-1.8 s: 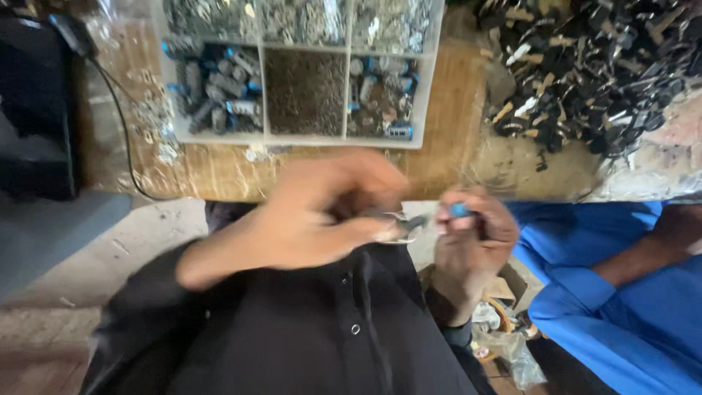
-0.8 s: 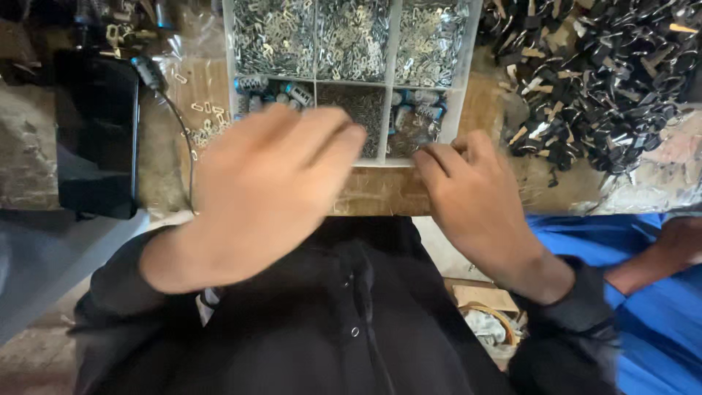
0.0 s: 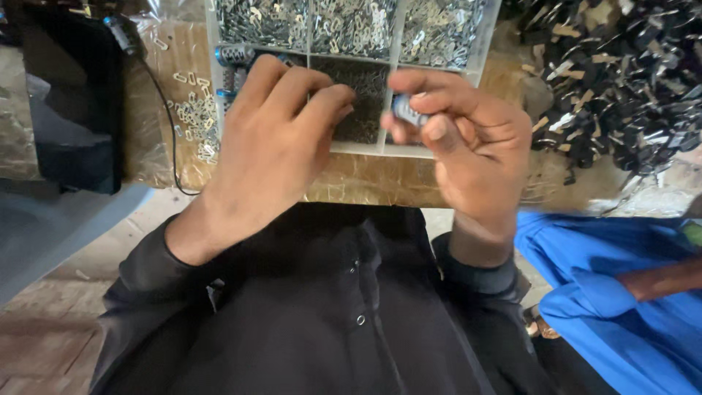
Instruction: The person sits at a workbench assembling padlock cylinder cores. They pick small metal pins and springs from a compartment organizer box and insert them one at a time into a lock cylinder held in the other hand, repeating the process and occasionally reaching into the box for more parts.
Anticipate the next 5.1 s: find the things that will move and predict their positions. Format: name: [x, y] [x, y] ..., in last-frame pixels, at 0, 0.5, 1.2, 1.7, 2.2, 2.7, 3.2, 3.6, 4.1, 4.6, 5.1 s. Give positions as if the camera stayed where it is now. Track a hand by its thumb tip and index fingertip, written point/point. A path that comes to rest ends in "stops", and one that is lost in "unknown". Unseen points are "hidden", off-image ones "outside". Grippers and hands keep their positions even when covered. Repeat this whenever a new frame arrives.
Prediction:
grey lock cylinder with blue cap: [408, 110] [404, 121] [394, 126] [393, 121] [409, 109] [402, 115] [401, 121] [416, 117] [401, 124] [396, 121] [412, 111]
left hand: [332, 120]/[339, 102] [355, 119]/[356, 108] [373, 128]/[375, 117] [366, 131]/[379, 114] [360, 107]/[359, 98] [372, 119]/[370, 108] [371, 115]/[371, 88] [367, 116]/[369, 105] [377, 130]/[378, 117] [368, 135]/[373, 122] [363, 97]/[356, 89]
right hand: [422, 124]/[418, 103] [386, 143]/[418, 112] [386, 134]/[409, 119] [388, 132]/[406, 112] [391, 129]/[426, 99] [382, 133]/[417, 104] [382, 139]/[422, 109] [392, 133]/[433, 110] [385, 141]/[420, 113] [379, 141]/[407, 117] [389, 131]/[422, 105]

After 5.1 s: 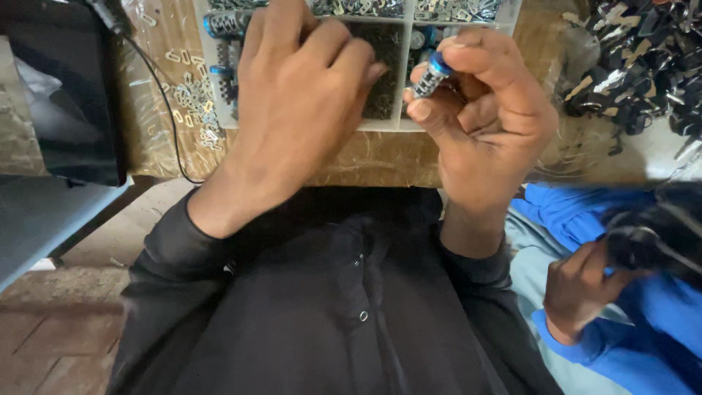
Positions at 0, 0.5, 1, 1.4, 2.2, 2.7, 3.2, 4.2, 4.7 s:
grey lock cylinder with blue cap: [432, 76] [426, 71] [418, 87] [427, 75] [417, 81] [420, 75] [410, 71] [413, 68] [408, 75]
left hand: [375, 63]/[366, 53] [377, 72]/[365, 63] [389, 91]/[374, 74] [362, 62]/[369, 46] [394, 76]/[367, 62] [375, 68]/[380, 43] [380, 80]/[374, 64] [363, 70]/[378, 47] [377, 72]/[366, 48]
right hand: [406, 101]/[444, 68] [402, 100]/[444, 67] [397, 106]/[435, 74] [402, 102]/[443, 67] [394, 97]/[434, 72] [395, 96]/[439, 68] [388, 93]/[426, 64] stops

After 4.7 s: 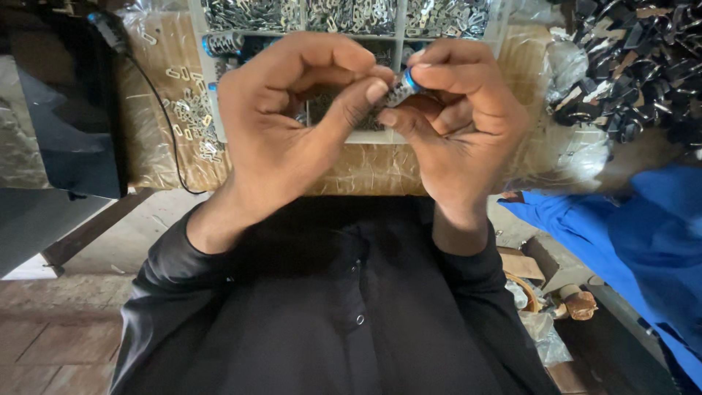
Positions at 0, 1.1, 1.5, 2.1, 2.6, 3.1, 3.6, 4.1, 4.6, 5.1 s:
black-headed keys on a ring: hidden hidden hidden [506, 191] [475, 183] stops
grey lock cylinder with blue cap: [400, 89] [458, 239] [453, 232] [559, 191] [549, 172] [480, 234] [397, 233] [404, 231] [443, 245] [381, 224]
right hand: [383, 109]/[420, 76] [439, 252]/[478, 237] [435, 242]/[470, 231] [526, 202]/[586, 191] [519, 185]/[574, 168] [460, 252]/[506, 226] [388, 256]/[408, 222] [390, 248]/[411, 222] [426, 263]/[450, 238] [373, 248]/[389, 213]

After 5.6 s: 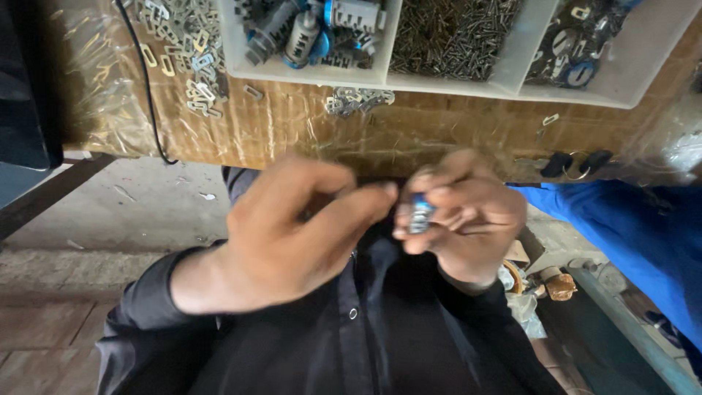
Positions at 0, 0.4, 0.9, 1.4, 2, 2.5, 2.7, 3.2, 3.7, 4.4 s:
grey lock cylinder with blue cap: [420, 215] [444, 222] [452, 225] [402, 205] [340, 209] [363, 219] [398, 235] [474, 232] [407, 222] [448, 225]
left hand: [394, 203]/[396, 155] [378, 173]/[409, 123] [374, 180]/[390, 162] [387, 236]/[398, 215] [313, 229]/[303, 213] [292, 167]/[277, 118] [310, 215]/[318, 211] [456, 210]/[498, 201] [383, 247]/[396, 234] [387, 183]/[382, 135]
right hand: [411, 248]/[432, 204] [433, 255]/[461, 214] [436, 252]/[466, 210] [393, 233]/[407, 196] [338, 242]/[342, 192] [362, 247]/[367, 204] [395, 260]/[410, 219] [456, 259]/[484, 223] [401, 249]/[416, 210] [435, 257]/[460, 212]

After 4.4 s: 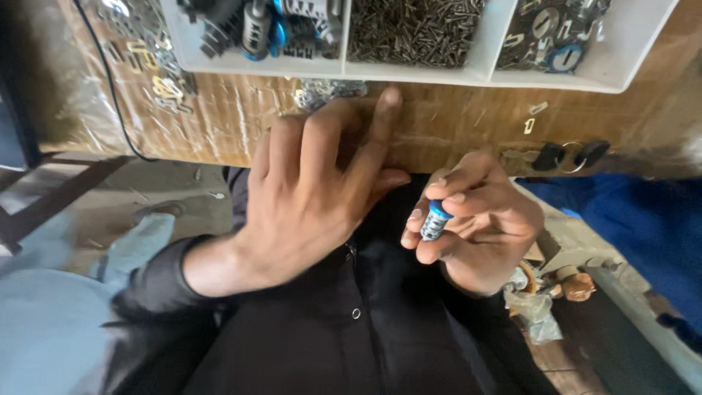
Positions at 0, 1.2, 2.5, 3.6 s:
black-headed keys on a ring: [569, 156] [569, 156] [569, 156] [257, 198]
grey lock cylinder with blue cap: [434, 221] [299, 233] [381, 221] [294, 261]
left hand: [373, 179]/[364, 129] [278, 260]/[259, 217] [371, 257]/[387, 232] [244, 209]/[233, 210]
right hand: [422, 254]/[446, 207] [312, 263]/[300, 212] [384, 262]/[390, 213] [324, 250]/[312, 194]

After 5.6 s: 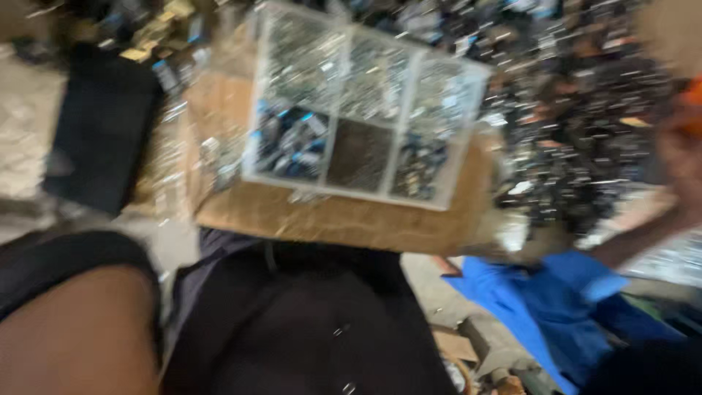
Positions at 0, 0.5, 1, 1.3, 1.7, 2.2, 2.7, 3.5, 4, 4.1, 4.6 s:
grey lock cylinder with blue cap: hidden [437, 145] [449, 157] [456, 165] [393, 167] [391, 177] [388, 181] [380, 191] [397, 176] [396, 176] [387, 177]
left hand: outside [315, 194]/[328, 175] [334, 167]/[333, 165] [347, 162]/[360, 149] [365, 171]/[368, 157] [381, 177]/[385, 164] [379, 181]/[384, 169] [369, 190]/[378, 173] [374, 171]/[373, 157] [382, 172]/[371, 161] [379, 173]/[376, 153]

